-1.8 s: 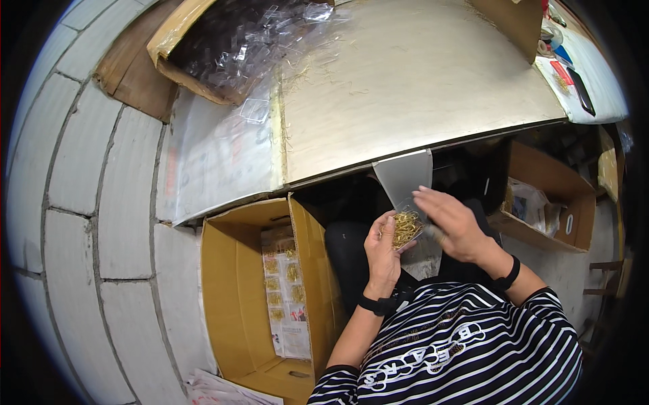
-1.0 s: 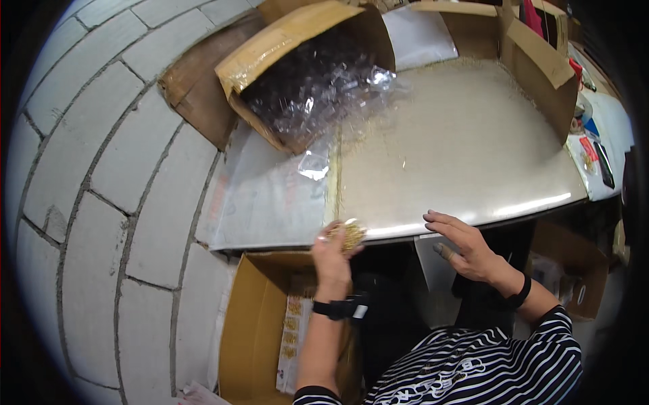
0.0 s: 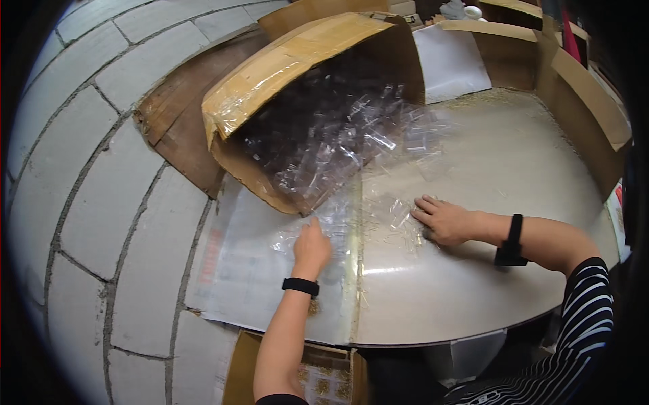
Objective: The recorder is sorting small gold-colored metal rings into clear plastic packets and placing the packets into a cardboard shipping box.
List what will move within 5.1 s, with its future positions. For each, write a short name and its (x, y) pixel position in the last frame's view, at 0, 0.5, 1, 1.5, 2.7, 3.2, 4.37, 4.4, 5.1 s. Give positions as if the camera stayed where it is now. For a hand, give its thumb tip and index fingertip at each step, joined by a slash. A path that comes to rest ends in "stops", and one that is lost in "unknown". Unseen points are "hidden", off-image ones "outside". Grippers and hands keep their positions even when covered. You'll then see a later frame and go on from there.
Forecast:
clear plastic packet: hidden (445, 260) (435, 250) (395, 232) (435, 379) (442, 376) (460, 372) (460, 370) (453, 376)
small bunch of gold metal pieces: (411, 229) (470, 273) (482, 263) (482, 263) (482, 263) (482, 263) hidden hidden hidden
left hand: (328, 238)/(317, 224) (337, 247)/(337, 241) (418, 234)/(416, 232) (384, 224)/(386, 219) (418, 368)/(435, 365) (425, 368)/(439, 364) (446, 358)/(461, 358) (447, 357)/(461, 358) (460, 332)/(466, 334)
right hand: (425, 236)/(415, 210) (465, 259)/(453, 237) (447, 182)/(434, 167) (432, 205)/(427, 177) (403, 275)/(394, 251) (384, 292)/(365, 277) (479, 375)/(476, 362) (479, 375)/(476, 363) (566, 153)/(569, 139)

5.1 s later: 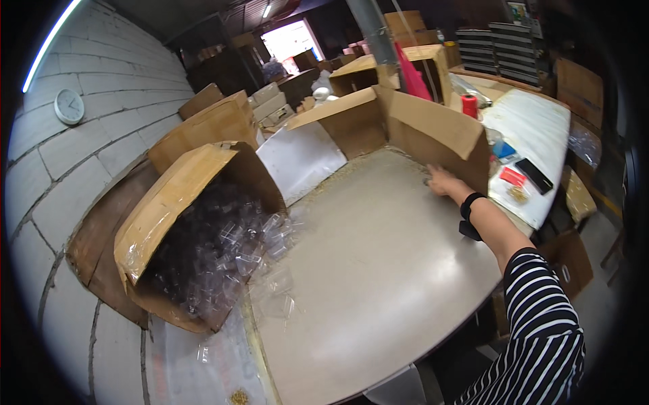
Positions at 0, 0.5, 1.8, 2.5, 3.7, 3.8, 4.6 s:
left hand: (392, 373)/(402, 372) (392, 401)/(405, 398) outside outside outside outside outside
right hand: (428, 182)/(429, 166) (399, 301)/(391, 276) outside outside outside outside (303, 321)/(293, 302)

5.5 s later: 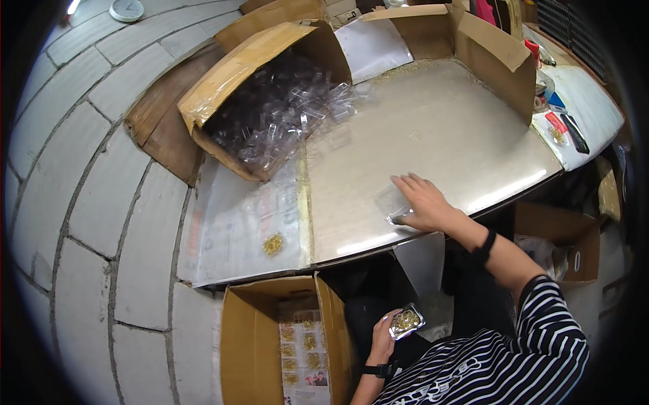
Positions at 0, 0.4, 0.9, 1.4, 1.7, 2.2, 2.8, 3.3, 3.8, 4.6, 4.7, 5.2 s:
clear plastic packet: (406, 322) (409, 322) (422, 314) (424, 314) (432, 305) (431, 306) (424, 315) (389, 296) (298, 247) hidden hidden hidden
empty clear plastic packet: (393, 207) (354, 172) (343, 175) stops
pile of gold metal pieces: hidden hidden hidden hidden hidden hidden hidden hidden hidden (405, 70) (396, 73) (401, 101)
left hand: (389, 315)/(402, 311) (392, 314)/(403, 310) (407, 302)/(420, 301) (407, 300)/(420, 300) (417, 293)/(428, 293) (412, 292)/(426, 290) (412, 302)/(424, 300) (367, 290)/(379, 288) (286, 255)/(289, 253) (385, 81)/(374, 79) (375, 75)/(361, 74) (411, 109)/(403, 99)
right hand: (401, 212)/(399, 181) (380, 180)/(383, 161) (382, 202)/(376, 181) (391, 203)/(379, 186) (420, 191)/(411, 179) (456, 285)/(443, 273) (437, 300)/(433, 293) (459, 287)/(455, 278) (489, 253)/(486, 242) (419, 86)/(416, 75) (415, 77)/(416, 66) (410, 102)/(407, 89)

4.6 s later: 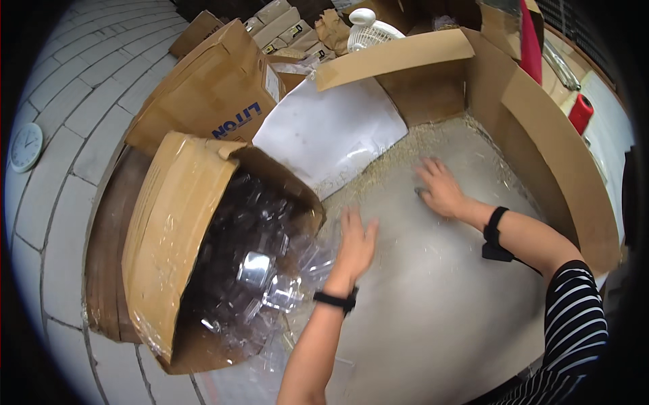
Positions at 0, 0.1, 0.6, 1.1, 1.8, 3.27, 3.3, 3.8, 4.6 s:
clear plastic packet: hidden hidden hidden hidden (350, 283) (338, 367) (336, 377) outside outside
pile of gold metal pieces: (398, 162) (384, 166) (394, 205) (422, 316) (422, 316) (402, 321) (405, 321) (401, 330) (401, 330)
left hand: (374, 221)/(354, 205) (353, 183)/(329, 177) (410, 221)/(396, 197) (398, 285)/(387, 255) (375, 309)/(366, 290) (318, 363)/(311, 342) (313, 372)/(310, 348) outside outside/(420, 401)
right hand: (422, 192)/(416, 168) (412, 164)/(411, 139) (410, 216)/(402, 190) (482, 169)/(480, 149) (408, 169)/(406, 147) (423, 330)/(421, 304) (425, 333)/(423, 307) (423, 359)/(431, 332) (416, 386)/(413, 370)

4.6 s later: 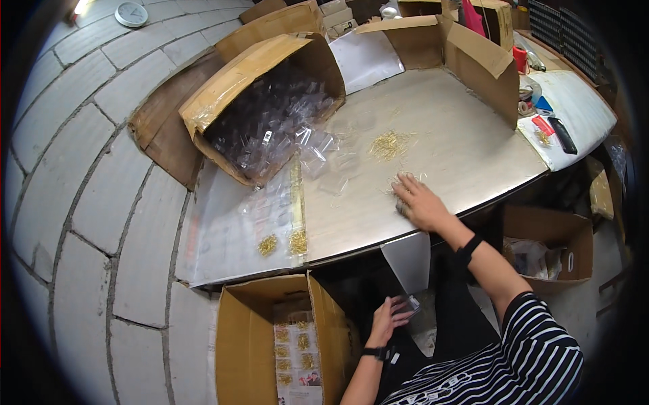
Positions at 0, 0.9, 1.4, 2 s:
clear plastic packet: (405, 307) (416, 304) (401, 312) (419, 300)
left hand: (389, 298)/(402, 298) (405, 291)/(419, 294) (395, 303)/(404, 299) (403, 282)/(415, 282)
right hand: (399, 206)/(397, 184) (438, 294)/(426, 285) (424, 249)/(416, 230) (402, 259)/(392, 241)

